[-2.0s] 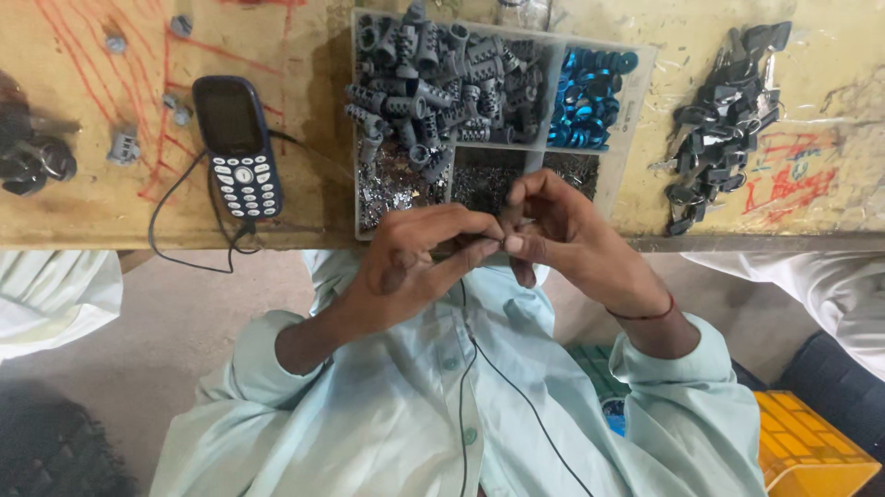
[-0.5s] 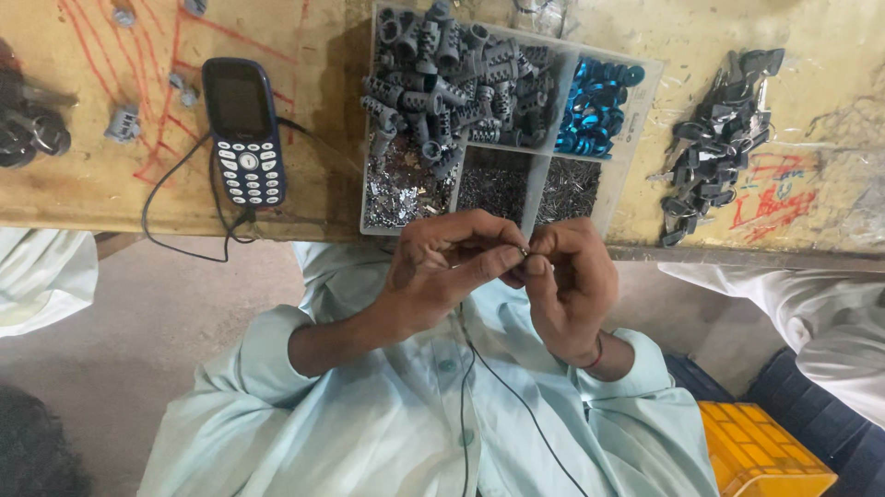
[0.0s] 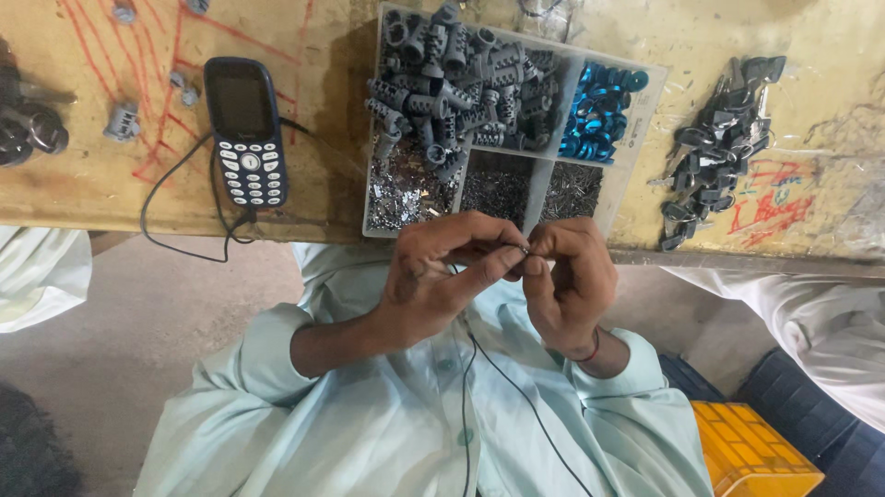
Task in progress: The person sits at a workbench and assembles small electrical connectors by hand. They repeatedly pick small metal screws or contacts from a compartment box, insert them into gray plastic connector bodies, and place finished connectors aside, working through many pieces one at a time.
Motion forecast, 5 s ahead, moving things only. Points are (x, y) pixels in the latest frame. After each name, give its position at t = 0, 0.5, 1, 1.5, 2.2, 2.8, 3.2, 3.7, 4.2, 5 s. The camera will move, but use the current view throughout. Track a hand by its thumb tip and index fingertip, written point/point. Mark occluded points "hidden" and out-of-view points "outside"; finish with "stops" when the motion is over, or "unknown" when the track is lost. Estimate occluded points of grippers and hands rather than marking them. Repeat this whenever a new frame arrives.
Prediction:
gray lock cylinder: hidden hidden hidden (534, 250) (516, 250) (518, 239) (520, 231) (507, 243) (502, 281) hidden
blue metal cap: hidden hidden hidden hidden hidden hidden (595, 187) (514, 245) (510, 284) (514, 252)
left hand: (509, 257)/(515, 242) (497, 261)/(498, 241) (500, 257)/(509, 250) (517, 260)/(514, 259) (507, 252)/(498, 247) (500, 252)/(513, 240) (501, 260)/(515, 249) (491, 259)/(489, 253) (499, 290)/(513, 261) (499, 255)/(519, 230)
right hand: (536, 253)/(543, 245) (515, 253)/(521, 250) (563, 117)/(574, 102) (526, 242)/(542, 222) (553, 259)/(522, 229) (613, 124)/(624, 113) (595, 204)/(588, 168) (523, 253)/(524, 241) (518, 283)/(512, 237) (569, 249)/(589, 237)

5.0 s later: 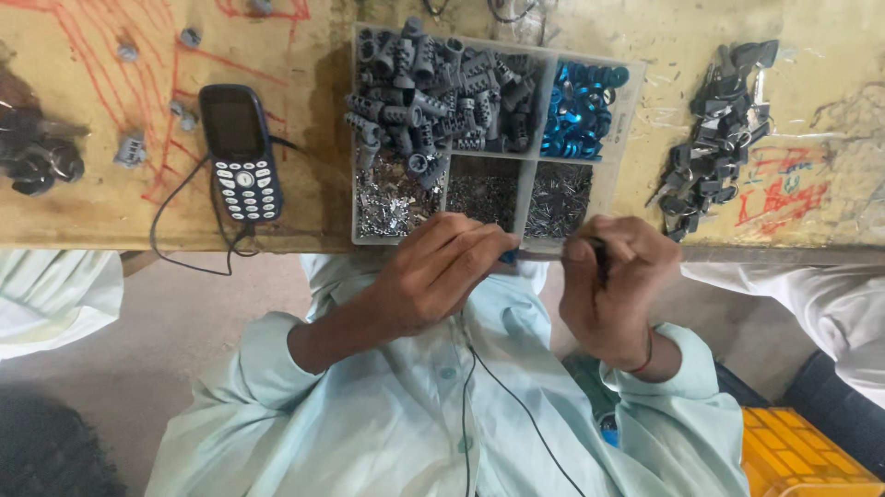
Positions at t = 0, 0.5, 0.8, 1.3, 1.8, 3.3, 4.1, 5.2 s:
gray lock cylinder: hidden hidden (520, 266) (639, 126) stops
blue metal cap: (509, 255) (525, 261) (534, 264) hidden hidden (637, 141) stops
black-headed key: (586, 253) (568, 259) (555, 264) (633, 156) stops
left hand: (494, 259)/(510, 233) (505, 291)/(507, 273) (530, 288)/(533, 222) (425, 224)/(422, 206) (414, 226)/(402, 220) (466, 238)/(466, 222) (495, 241)/(497, 222) (495, 253)/(501, 247)
right hand: (568, 250)/(587, 237) (530, 283)/(516, 265) (538, 317)/(560, 191) (670, 173)/(687, 128) (638, 159)/(633, 94) (511, 231)/(514, 216) (523, 231)/(522, 227) (549, 228)/(558, 213)

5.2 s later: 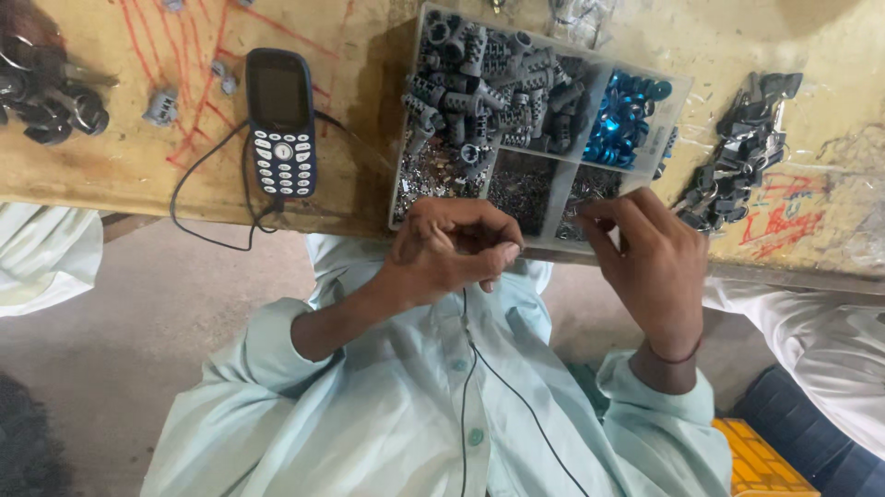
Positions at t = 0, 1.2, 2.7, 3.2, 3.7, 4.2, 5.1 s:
gray lock cylinder: hidden hidden outside (544, 244) (537, 254) (525, 236) (529, 241)
left hand: (512, 252)/(516, 247) (513, 243)/(519, 235) (531, 239)/(533, 233) (533, 258)/(522, 254) (527, 259)/(511, 257) (523, 251)/(525, 232) (507, 262)/(521, 249)
right hand: (561, 232)/(571, 219) (537, 252)/(546, 241) outside (554, 232)/(556, 218) (561, 247)/(550, 236) (605, 134)/(617, 120) (546, 260)/(548, 229)

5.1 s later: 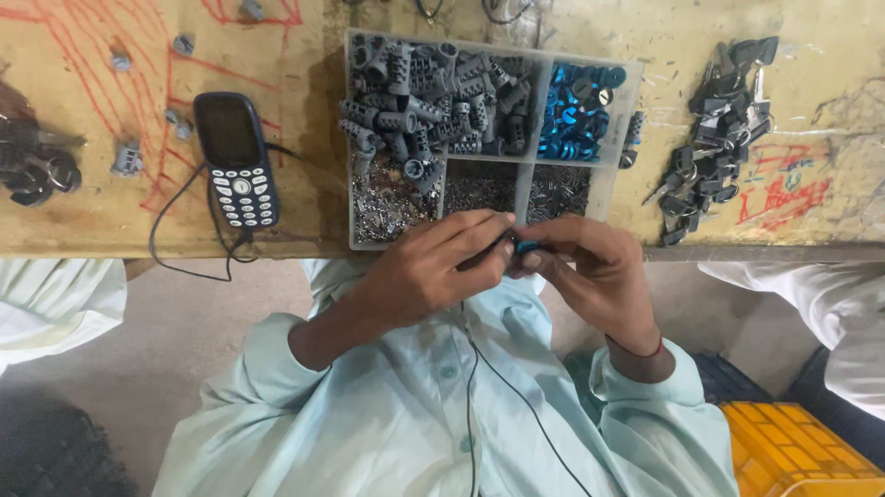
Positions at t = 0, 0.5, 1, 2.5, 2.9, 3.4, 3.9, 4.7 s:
gray lock cylinder: (636, 126) (636, 126) (633, 162) hidden hidden hidden hidden hidden
black-headed key: (628, 159) (628, 159) (665, 181) hidden hidden hidden hidden hidden
gray lock cylinder: (509, 243) (500, 240) (492, 237) hidden hidden hidden hidden hidden
blue metal cap: (526, 248) (500, 261) (506, 240) hidden hidden hidden hidden hidden
left hand: (489, 266)/(500, 252) (504, 271)/(516, 245) (498, 248)/(506, 222) (459, 243)/(459, 223) (441, 228)/(434, 226) (451, 233)/(448, 220) (495, 232)/(502, 214) (483, 242)/(482, 230)
right hand: (533, 259)/(532, 227) (507, 260)/(520, 234) (635, 190)/(647, 167) outside (528, 211)/(531, 197) (502, 217)/(509, 205) (523, 227)/(511, 230) (547, 218)/(558, 206)

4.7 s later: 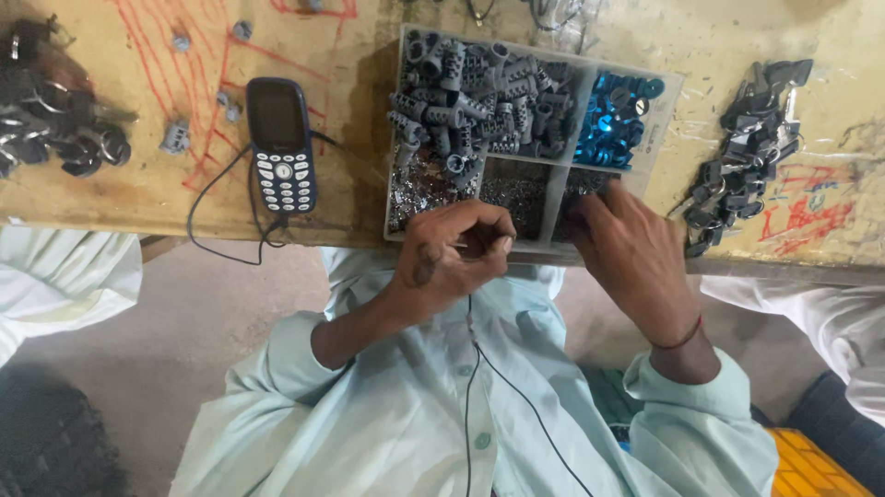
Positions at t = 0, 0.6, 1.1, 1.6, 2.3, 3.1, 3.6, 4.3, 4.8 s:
gray lock cylinder: hidden hidden hidden hidden hidden hidden (565, 256) (545, 239) hidden
left hand: (507, 246)/(507, 234) (520, 254)/(521, 242) (530, 254)/(536, 241) (540, 275)/(547, 268) (581, 249)/(587, 241) (542, 261)/(547, 257) (547, 266)/(538, 265) (543, 262)/(533, 233) (538, 265)/(543, 250)
right hand: (569, 227)/(581, 216) (592, 221)/(595, 209) (541, 259)/(554, 248) (556, 286)/(556, 279) (591, 253)/(596, 243) (557, 123)/(556, 108) (555, 264)/(576, 239) (549, 244)/(549, 217) (666, 97)/(667, 94)

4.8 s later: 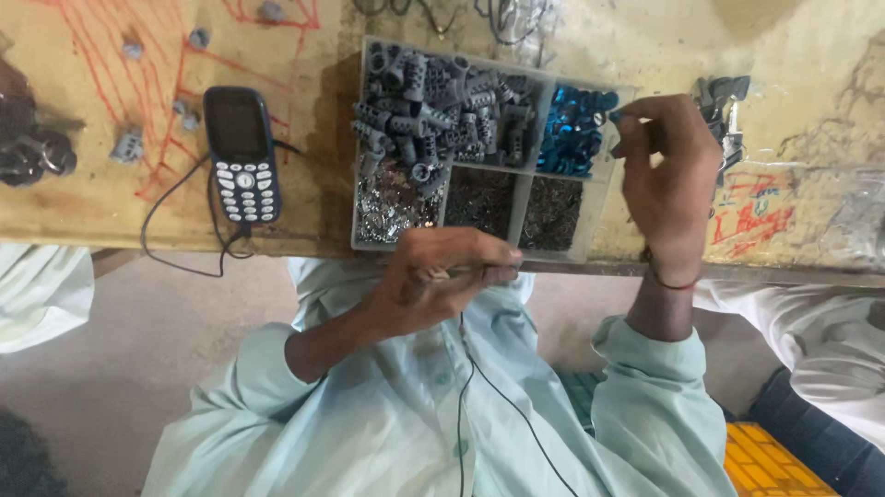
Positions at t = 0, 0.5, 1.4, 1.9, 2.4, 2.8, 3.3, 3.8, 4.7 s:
gray lock cylinder: hidden hidden (496, 260) hidden hidden hidden hidden (514, 275) (651, 149)
blue metal cap: (615, 117) (521, 254) (509, 257) (522, 261) (514, 268) (510, 273) (517, 276) (523, 278) (643, 163)
black-headed key: hidden hidden (740, 101) (742, 228) (555, 266) (573, 274) (550, 274) (537, 283) (636, 177)
left hand: (506, 273)/(511, 258) (490, 271)/(493, 263) (504, 260)/(509, 239) (511, 271)/(523, 242) (487, 271)/(514, 247) (485, 275)/(504, 249) (514, 279)/(535, 245) (519, 295)/(528, 248) (410, 236)/(414, 222)
right hand: (621, 111)/(622, 109) (538, 256)/(534, 244) (738, 100)/(750, 92) (760, 226)/(738, 219) (561, 265)/(569, 252) (553, 270)/(552, 243) (547, 299)/(556, 221) (537, 306)/(544, 222) (492, 226)/(496, 212)

